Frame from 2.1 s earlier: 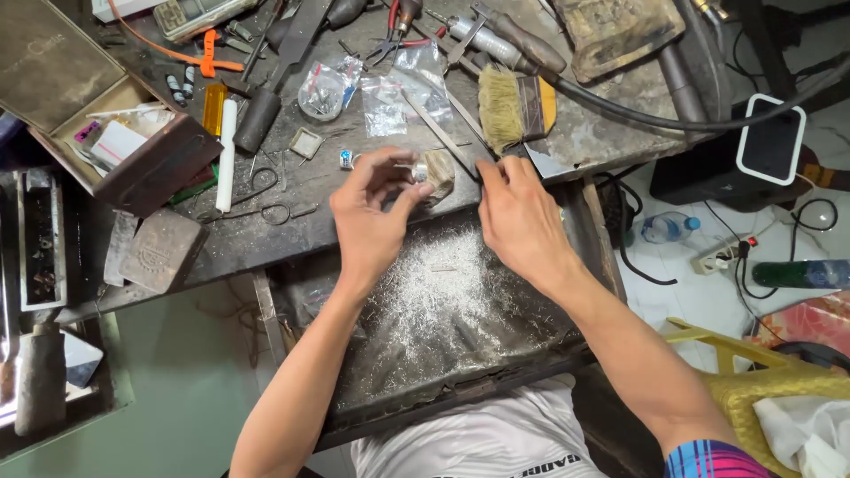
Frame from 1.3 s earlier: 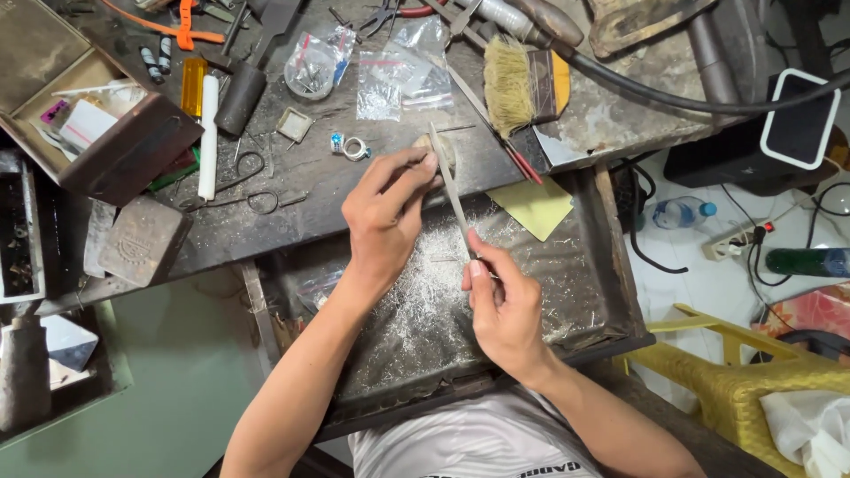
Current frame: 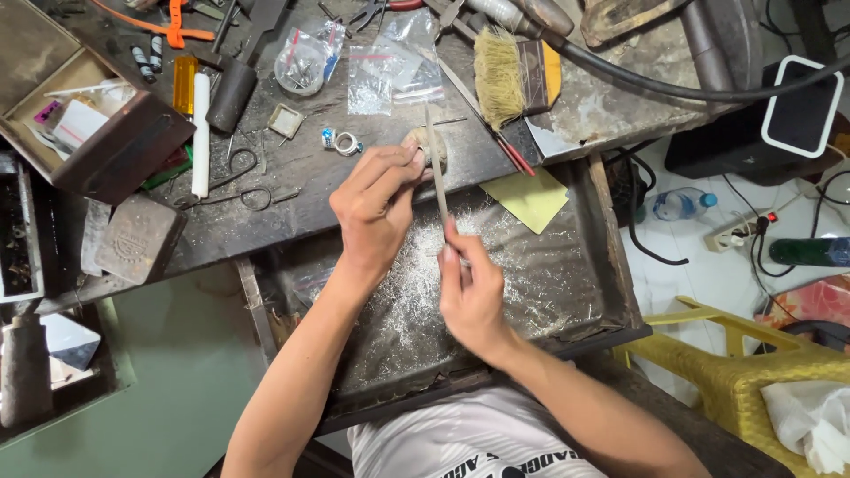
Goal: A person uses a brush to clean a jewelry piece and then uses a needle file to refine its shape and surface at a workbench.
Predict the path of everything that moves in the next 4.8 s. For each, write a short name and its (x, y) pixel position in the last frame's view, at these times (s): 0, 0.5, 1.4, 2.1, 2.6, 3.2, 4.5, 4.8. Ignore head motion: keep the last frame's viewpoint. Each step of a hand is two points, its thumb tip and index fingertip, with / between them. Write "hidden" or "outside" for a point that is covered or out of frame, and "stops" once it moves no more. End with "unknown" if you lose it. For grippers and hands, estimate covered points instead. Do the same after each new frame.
flat metal needle file: (440, 183) (442, 198) (438, 193) (423, 118) (424, 139) (431, 147) (416, 125) (426, 147)
right hand: (450, 254)/(434, 248) (451, 264)/(437, 258) (447, 262)/(432, 256) (433, 208)/(419, 198) (438, 225)/(420, 215) (445, 233)/(429, 223) (442, 202)/(424, 193) (450, 229)/(434, 219)

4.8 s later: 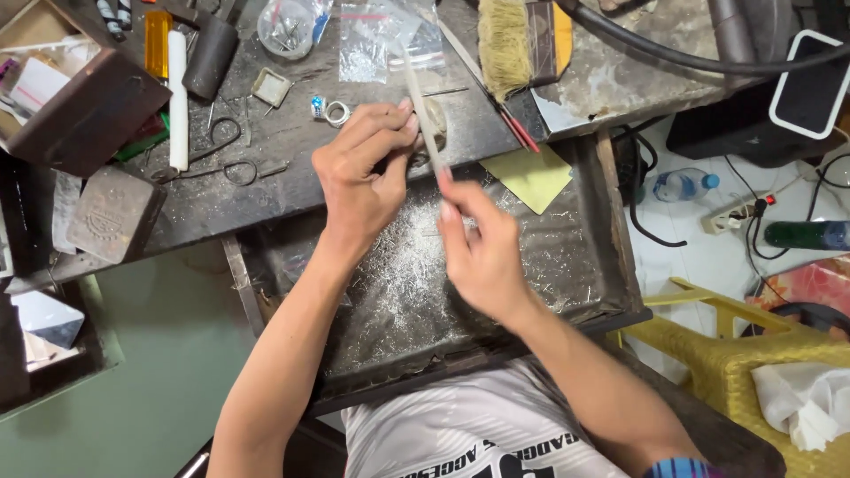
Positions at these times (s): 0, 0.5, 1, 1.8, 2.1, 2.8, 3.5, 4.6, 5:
flat metal needle file: (422, 119) (419, 111) (412, 94) (432, 148) (434, 163) (414, 95) (437, 150) (412, 80) (409, 84)
left hand: (420, 123)/(419, 141) (421, 124)/(418, 142) (417, 123)/(416, 141) (419, 124)/(416, 143) (419, 125)/(418, 142) (419, 127)/(418, 144) (428, 134)/(415, 112) stops
right hand: (446, 208)/(430, 197) (441, 201)/(425, 186) (442, 185)/(425, 174) (455, 228)/(439, 215) (444, 242)/(431, 230) (439, 175)/(422, 160) (453, 230)/(448, 192) (440, 176)/(417, 162) (434, 174)/(413, 159)

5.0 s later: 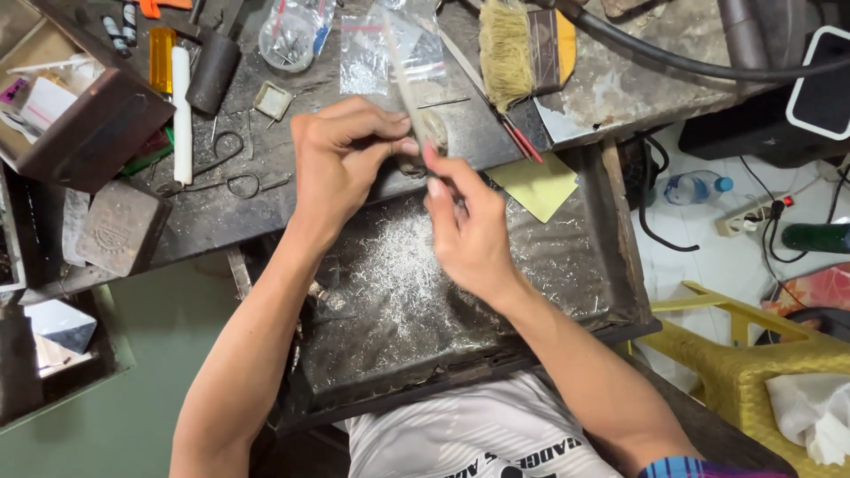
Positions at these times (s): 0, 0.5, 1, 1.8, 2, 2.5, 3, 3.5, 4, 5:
flat metal needle file: (408, 96) (427, 122) (417, 99) (446, 188) (401, 99) (403, 97) (398, 92) (407, 88) (412, 80) (416, 85)
right hand: (433, 186)/(413, 171) (436, 215)/(418, 200) (438, 192)/(418, 179) (465, 256)/(446, 246) (441, 175)/(419, 158) (448, 169)/(423, 153) (443, 165)/(419, 148) (438, 177)/(418, 153) (434, 184)/(416, 166) (436, 178)/(416, 162)

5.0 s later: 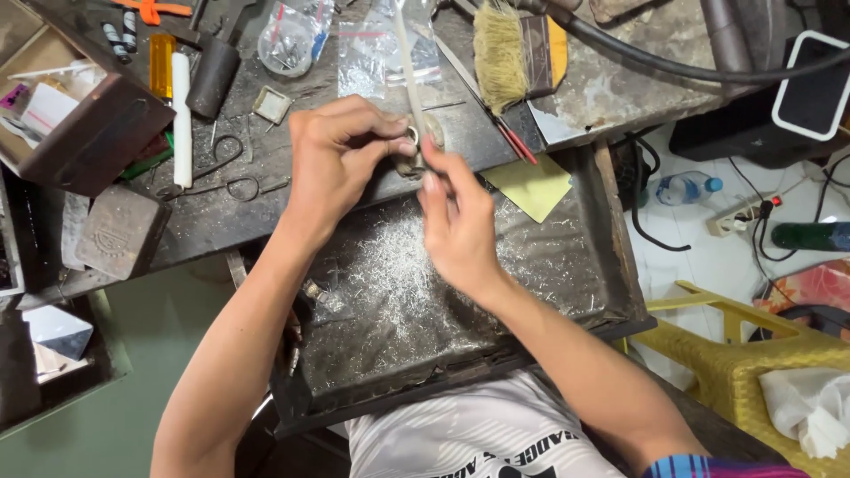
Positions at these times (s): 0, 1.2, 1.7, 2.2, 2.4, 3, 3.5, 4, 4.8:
flat metal needle file: (412, 88) (426, 91) (454, 146) (441, 163) (442, 166) (410, 108) (405, 98) (403, 99) (418, 116)
left hand: (416, 143)/(409, 130) (428, 156)/(407, 131) (403, 143)/(413, 118) (423, 149)/(408, 132) (424, 148)/(413, 120) (413, 149)/(420, 155) stops
right hand: (433, 178)/(413, 163) (467, 175)/(451, 135) (486, 223)/(474, 183) (473, 239)/(461, 201) (470, 240)/(460, 204) (442, 195)/(418, 174) (439, 183)/(417, 164) (435, 187)/(414, 168) (443, 203)/(423, 183)

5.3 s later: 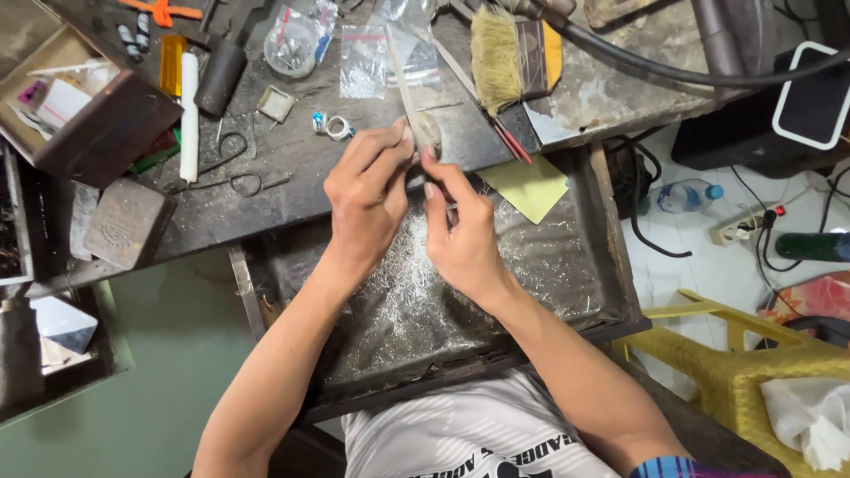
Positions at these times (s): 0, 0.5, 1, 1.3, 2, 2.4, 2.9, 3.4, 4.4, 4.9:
flat metal needle file: (408, 104) (403, 110) (421, 138) (416, 131) (436, 172) (429, 155) (433, 165) (436, 189) (432, 165) (438, 181)
right hand: (431, 186)/(411, 168) (430, 198)/(412, 179) (441, 212)/(423, 200) (440, 205)/(420, 194) (460, 238)/(441, 223) (451, 225)/(433, 208) (455, 233)/(437, 221) (454, 253)/(437, 239) (452, 240)/(437, 230) (459, 250)/(443, 233)

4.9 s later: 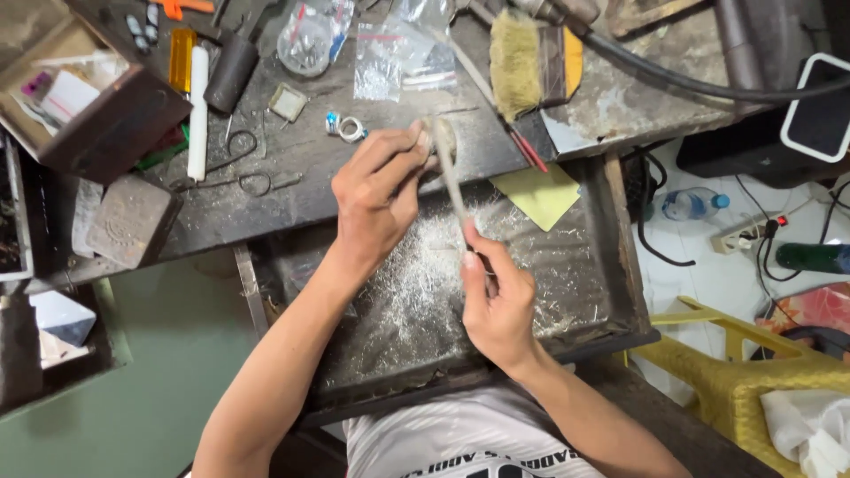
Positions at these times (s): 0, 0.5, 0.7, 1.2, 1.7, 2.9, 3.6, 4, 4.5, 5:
flat metal needle file: (453, 187) (444, 159) (439, 148) (425, 123) (451, 182) (440, 143) (440, 146) (417, 119) (415, 89) (418, 104)
right hand: (473, 258)/(457, 240) (462, 235)/(447, 222) (459, 224)/(439, 210) (454, 193)/(435, 174) (469, 250)/(452, 234) (445, 226)/(428, 213) (456, 221)/(436, 210) (446, 202)/(428, 178) (446, 181)/(425, 164) (453, 186)/(429, 176)

